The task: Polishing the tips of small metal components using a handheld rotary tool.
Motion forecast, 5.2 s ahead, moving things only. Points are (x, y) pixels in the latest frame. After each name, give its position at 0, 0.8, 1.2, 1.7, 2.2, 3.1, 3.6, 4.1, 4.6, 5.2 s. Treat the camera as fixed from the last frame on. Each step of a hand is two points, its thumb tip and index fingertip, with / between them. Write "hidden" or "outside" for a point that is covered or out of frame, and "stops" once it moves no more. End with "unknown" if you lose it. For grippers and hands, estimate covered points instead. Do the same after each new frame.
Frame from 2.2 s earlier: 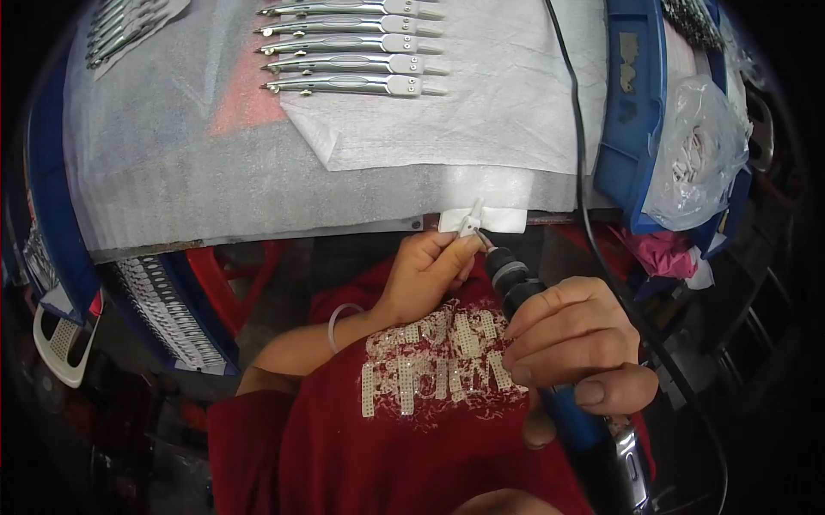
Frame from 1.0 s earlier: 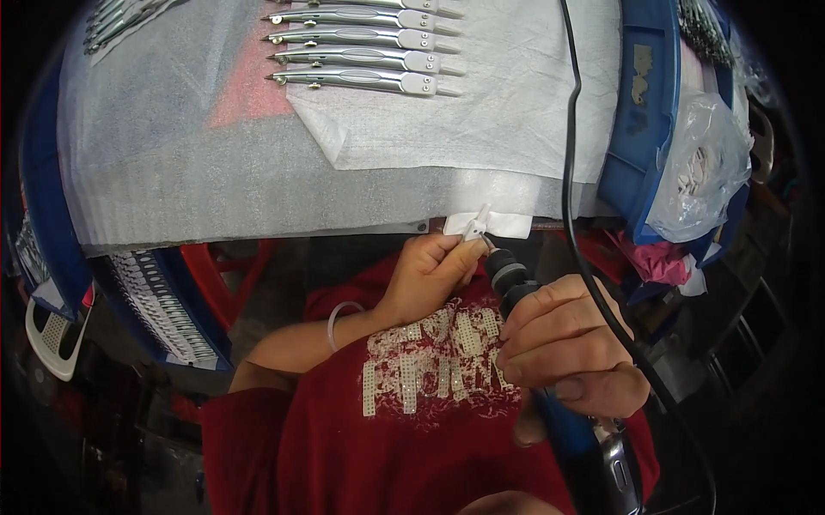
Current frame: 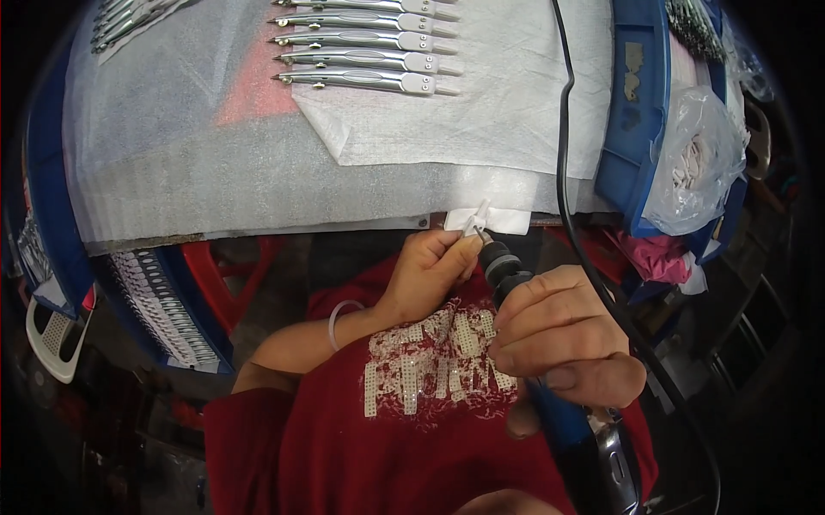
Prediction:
blue and black rotary tool: (559, 407) (578, 399) (595, 383) (630, 371) (633, 347) (656, 349) (645, 321) (649, 313) (653, 311) (638, 329)
metal compass with pale pink head: (470, 228) (470, 228) (464, 225) (451, 258) (367, 290) hidden hidden hidden hidden hidden
left hand: (475, 236)/(478, 266) (477, 237)/(489, 254) (466, 234)/(474, 255) (454, 266)/(465, 271) (359, 299)/(394, 244) unknown
right hand: (497, 434)/(564, 379) (524, 427)/(595, 371) (541, 413)/(610, 351) (581, 355)/(654, 313) (581, 335)/(651, 294) (589, 335)/(653, 272) (567, 308)/(620, 248) (575, 290)/(638, 244) (584, 286)/(641, 239) (585, 308)/(656, 259)

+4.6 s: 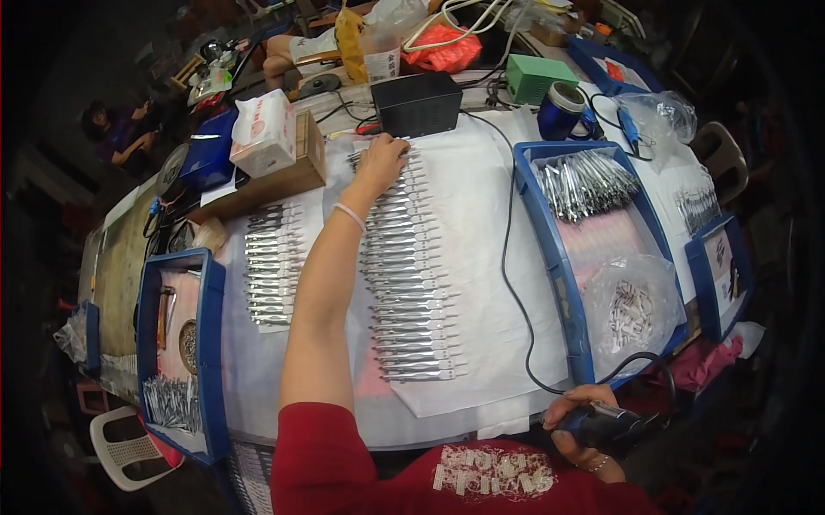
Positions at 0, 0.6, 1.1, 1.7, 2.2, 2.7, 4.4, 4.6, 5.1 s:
blue and black rotary tool: (599, 425) (587, 439) (599, 455) (608, 465) (585, 448) (531, 444) (527, 490) (528, 488) (541, 482)
metal compass with pale pink head: (384, 149) (393, 145) (457, 370) (477, 453) (500, 448) (496, 441) (507, 435) stops
left hand: (403, 162)/(405, 148) (395, 152)/(388, 144) (457, 383)/(463, 357) (475, 445)/(492, 449) (494, 433)/(516, 447) (488, 428)/(511, 441) (508, 441)/(521, 446) stops
right hand: (546, 434)/(570, 396) (540, 442)/(564, 404) (554, 470)/(577, 433) (557, 477)/(582, 439) (538, 464)/(556, 428) (512, 461)/(515, 429) (502, 508)/(523, 478) (504, 510)/(526, 475) (521, 510)/(540, 463)

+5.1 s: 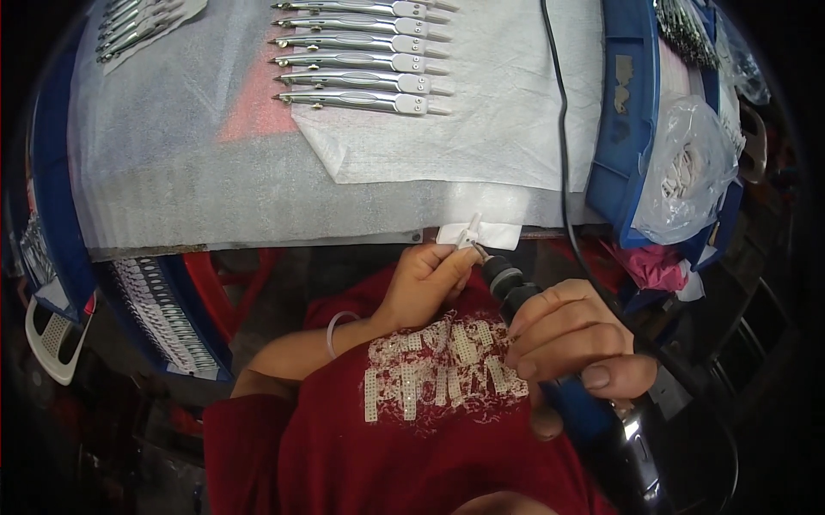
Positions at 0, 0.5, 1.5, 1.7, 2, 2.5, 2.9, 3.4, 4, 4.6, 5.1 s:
blue and black rotary tool: (576, 406) (567, 407) (564, 413) (554, 408) (537, 415) (566, 410) (564, 402) (573, 399) (650, 371) (638, 344) (640, 339)
metal compass with pale pink head: (465, 239) (464, 242) (467, 241) (468, 239) (468, 240) (465, 239) (465, 238) (461, 238) (464, 268) hidden hidden
left hand: (470, 250)/(480, 270) (469, 252)/(481, 265) (469, 255)/(482, 260) (467, 255)/(481, 261) (467, 256)/(480, 261) (470, 252)/(483, 261) (469, 251)/(478, 267) (467, 249)/(471, 274) (463, 278)/(485, 261) unknown
right hand: (517, 436)/(594, 375) (508, 436)/(570, 377) (510, 442)/(577, 385) (498, 439)/(562, 381) (483, 437)/(541, 384) (515, 437)/(577, 383) (510, 432)/(570, 373) (524, 421)/(580, 369) (622, 395)/(678, 323) (577, 330)/(619, 303) (547, 324)/(641, 264)

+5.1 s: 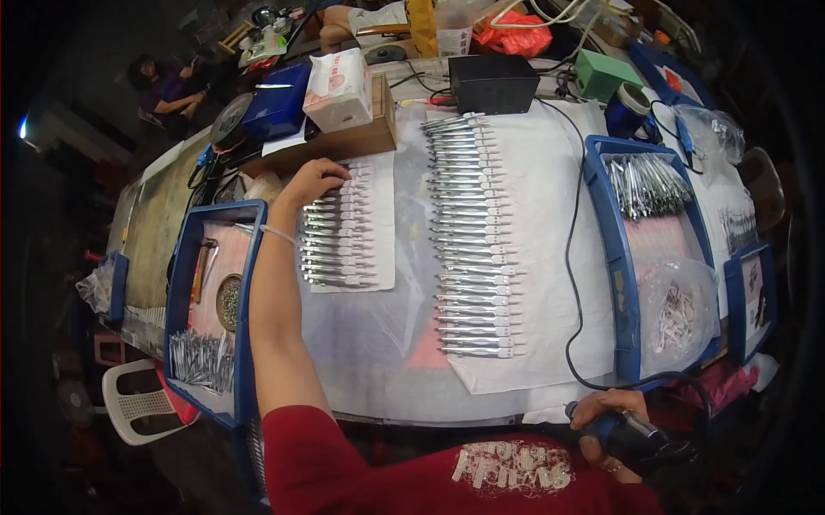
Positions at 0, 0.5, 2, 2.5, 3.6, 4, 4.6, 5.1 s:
blue and black rotary tool: (625, 435) (631, 437) (617, 463) (618, 445) (615, 454) (583, 476) (569, 482) (562, 475)
metal compass with pale pink head: hidden hidden (483, 388) (531, 435) (540, 421) stops
left hand: (341, 184)/(346, 179) (437, 146)/(439, 139) (490, 391)/(491, 375) (529, 422)/(547, 436) (542, 423)/(554, 429) (544, 426)/(555, 432) stops
right hand: (571, 445)/(603, 397) (581, 440)/(607, 404) (591, 478)/(621, 439) (572, 453)/(592, 422) (588, 479)/(611, 429) (559, 505)/(584, 458) (539, 497)/(564, 468) (534, 496)/(562, 459)

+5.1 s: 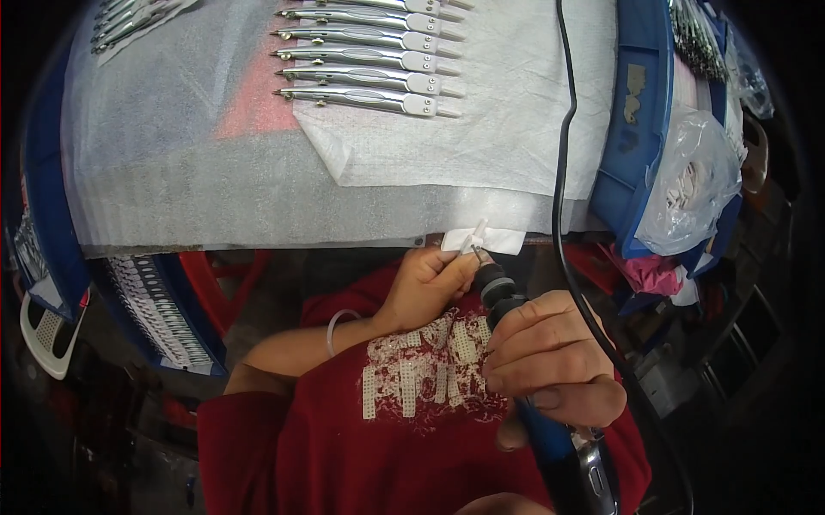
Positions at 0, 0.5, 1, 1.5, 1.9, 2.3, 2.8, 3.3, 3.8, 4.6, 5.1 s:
blue and black rotary tool: (547, 425) (576, 448) (587, 430) (584, 424) (573, 421) (551, 426) (556, 423) (555, 425) (551, 427) (570, 419) (616, 424)
metal compass with pale pink head: (470, 243) (441, 243) (446, 242) (467, 243) stops
left hand: (474, 259)/(484, 267) (449, 249)/(461, 260) (460, 247)/(464, 261) (474, 256)/(486, 266) (475, 258)/(487, 267) (471, 257)/(485, 269) (477, 255)/(482, 276) (472, 259)/(485, 266) (474, 256)/(483, 271) (479, 253)/(478, 279) (477, 252)/(489, 264)
right hand: (490, 443)/(552, 397) (522, 433)/(575, 412) (538, 417)/(592, 391) (525, 435)/(598, 406) (523, 447)/(592, 397) (496, 424)/(533, 402) (498, 439)/(560, 394) (501, 447)/(565, 404) (494, 445)/(555, 402) (513, 439)/(579, 392) (572, 445)/(650, 389)

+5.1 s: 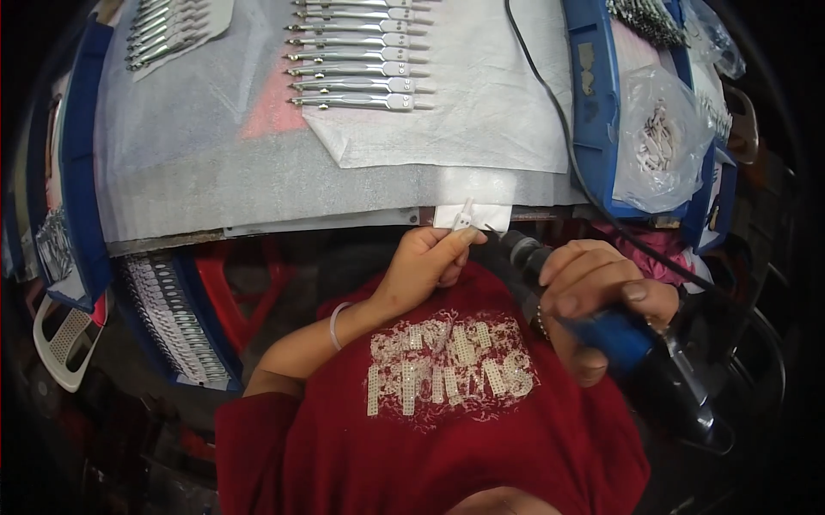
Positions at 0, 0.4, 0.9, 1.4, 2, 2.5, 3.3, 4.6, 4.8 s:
blue and black rotary tool: (619, 341) (644, 316) (632, 304) (632, 298) (638, 278) (645, 269) (635, 322) (600, 289) (601, 322)
metal compass with pale pink head: (460, 224) (464, 265) (186, 37) outside hidden hidden hidden hidden hidden
metal compass with pale pink head: hidden hidden hidden hidden hidden outside outside (465, 226) (462, 221)
left hand: (467, 233)/(482, 245) (463, 276)/(484, 266) (183, 55)/(196, 16) outside outside outside outside (457, 221)/(483, 241) (460, 227)/(480, 239)
right hand: (578, 381)/(641, 289) (610, 332)/(650, 251) (580, 305)/(609, 231) (559, 276)/(593, 240) (568, 251)/(602, 219) (665, 251)/(648, 207) (568, 296)/(610, 251) (542, 295)/(568, 234) (562, 361)/(607, 278)

